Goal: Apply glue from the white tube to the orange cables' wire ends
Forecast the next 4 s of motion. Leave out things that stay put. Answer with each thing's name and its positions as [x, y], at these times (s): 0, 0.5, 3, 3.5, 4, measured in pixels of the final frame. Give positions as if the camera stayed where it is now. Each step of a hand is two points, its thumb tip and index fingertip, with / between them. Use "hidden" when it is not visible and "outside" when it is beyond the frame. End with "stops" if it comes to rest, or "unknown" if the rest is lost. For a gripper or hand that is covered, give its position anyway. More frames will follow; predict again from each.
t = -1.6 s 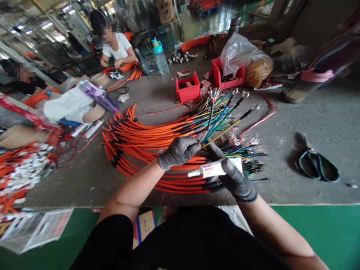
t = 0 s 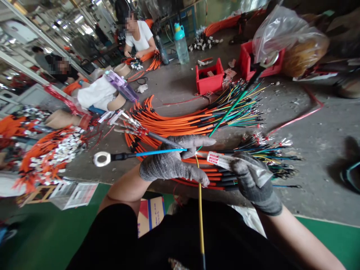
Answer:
white glue tube: [233, 164] [232, 165] hidden [267, 172] hidden
orange cable with colored wires: [193, 151] [200, 129] [218, 147] [212, 152] [220, 155]
left hand: [213, 183]/[213, 144] [215, 130]/[208, 133] [193, 154]/[193, 140] [209, 157]/[205, 154] [219, 155]/[221, 149]

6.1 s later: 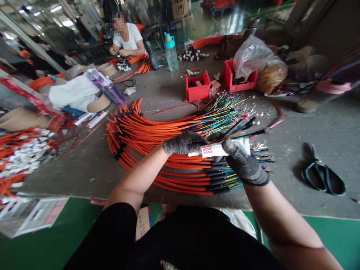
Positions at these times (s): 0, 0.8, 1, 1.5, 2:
white glue tube: [220, 149] [202, 185] [212, 167] [208, 161] [207, 163]
orange cable with colored wires: [204, 143] [190, 149] [179, 153] [177, 155] [175, 153]
left hand: [205, 148]/[206, 150] [202, 151]/[196, 154] [197, 178]/[195, 150] [194, 182]/[194, 148] [192, 178]/[185, 143]
right hand: [222, 141]/[212, 142] [210, 185]/[201, 164] [216, 165]/[209, 171] [209, 158]/[208, 171] [205, 166]/[204, 175]

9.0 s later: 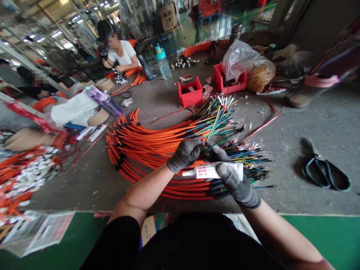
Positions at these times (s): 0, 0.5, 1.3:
white glue tube: [214, 172] [217, 180] [212, 170]
orange cable with colored wires: [204, 148] [182, 146] [177, 162]
left hand: [207, 145]/[205, 152] [191, 141]/[189, 149] [197, 194]/[196, 153]
right hand: [217, 163]/[205, 148] [219, 177]/[212, 161] [213, 168]/[210, 177]

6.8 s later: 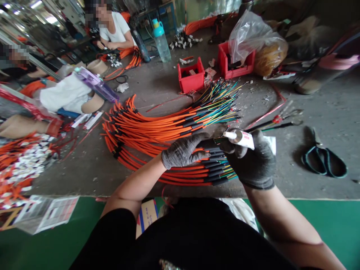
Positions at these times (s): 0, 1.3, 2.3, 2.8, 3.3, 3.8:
white glue tube: [246, 140] [255, 164] [192, 162] [196, 156] [198, 155] [207, 144]
orange cable with colored wires: [205, 144] [204, 155] hidden hidden hidden hidden
left hand: [207, 152]/[210, 140] [209, 159]/[205, 141] [183, 150]/[192, 149] [193, 163]/[198, 156] [192, 178]/[201, 173] [200, 173]/[203, 167]
right hand: [258, 130]/[240, 153] [259, 152]/[229, 143] [199, 180]/[195, 173] [200, 179]/[197, 183] [202, 176]/[198, 179] [204, 163]/[204, 172]

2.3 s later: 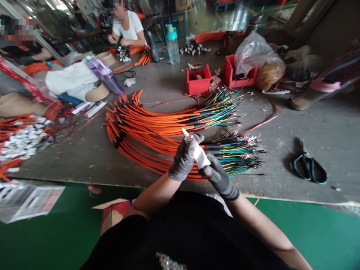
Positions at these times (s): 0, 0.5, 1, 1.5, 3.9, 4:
white glue tube: [197, 151] [202, 146] [202, 148] [211, 140] [233, 141] [239, 139]
left hand: [191, 139]/[197, 141] [202, 148]/[203, 147] [194, 169]/[203, 164] [201, 165]/[203, 161] [216, 143]/[216, 137] [208, 138]/[208, 132]
right hand: [203, 167]/[197, 164] [203, 167]/[199, 171] [206, 165]/[201, 168] [208, 154]/[206, 164] [235, 137]/[228, 152] [237, 135]/[234, 153]

